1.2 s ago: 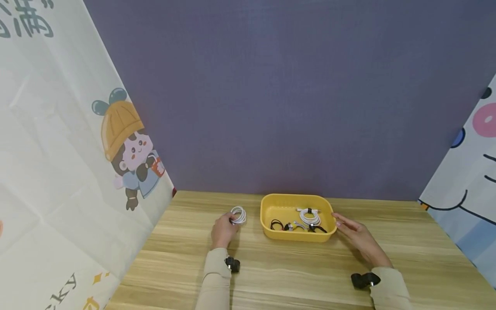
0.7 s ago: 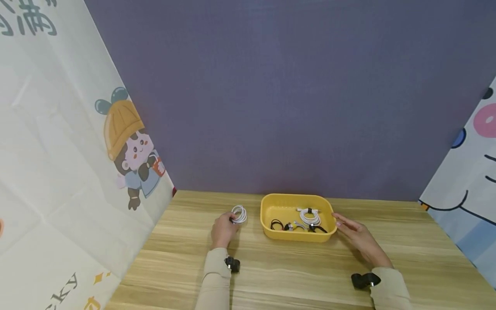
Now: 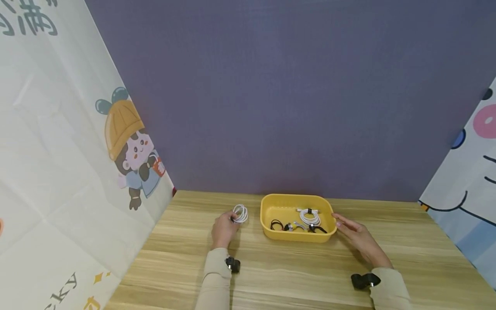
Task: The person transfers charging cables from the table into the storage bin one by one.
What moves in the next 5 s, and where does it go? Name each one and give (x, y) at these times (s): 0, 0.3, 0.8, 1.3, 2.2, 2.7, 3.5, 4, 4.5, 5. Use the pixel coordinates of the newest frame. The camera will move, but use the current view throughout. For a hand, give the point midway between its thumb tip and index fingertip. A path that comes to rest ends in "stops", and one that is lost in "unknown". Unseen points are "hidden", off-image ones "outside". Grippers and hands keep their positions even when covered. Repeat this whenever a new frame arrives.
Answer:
coiled white charging cable: (240, 214) (241, 213) (243, 211) (243, 211) (245, 208) (247, 207) (251, 206) stops
left hand: (241, 223) (241, 222) (242, 221) (242, 220) (243, 217) (245, 215) (250, 215) (250, 214) stops

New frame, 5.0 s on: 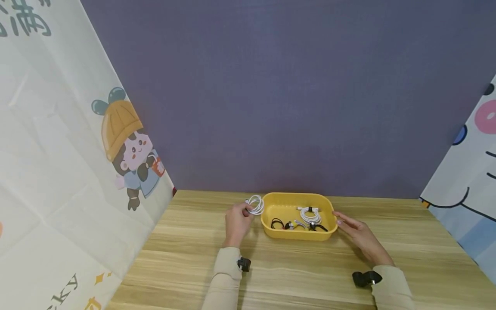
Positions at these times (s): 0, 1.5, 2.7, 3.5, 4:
coiled white charging cable: (255, 205) (270, 205) (282, 204) (285, 206) (285, 209)
left hand: (254, 213) (268, 214) (279, 209) (281, 208) (277, 211)

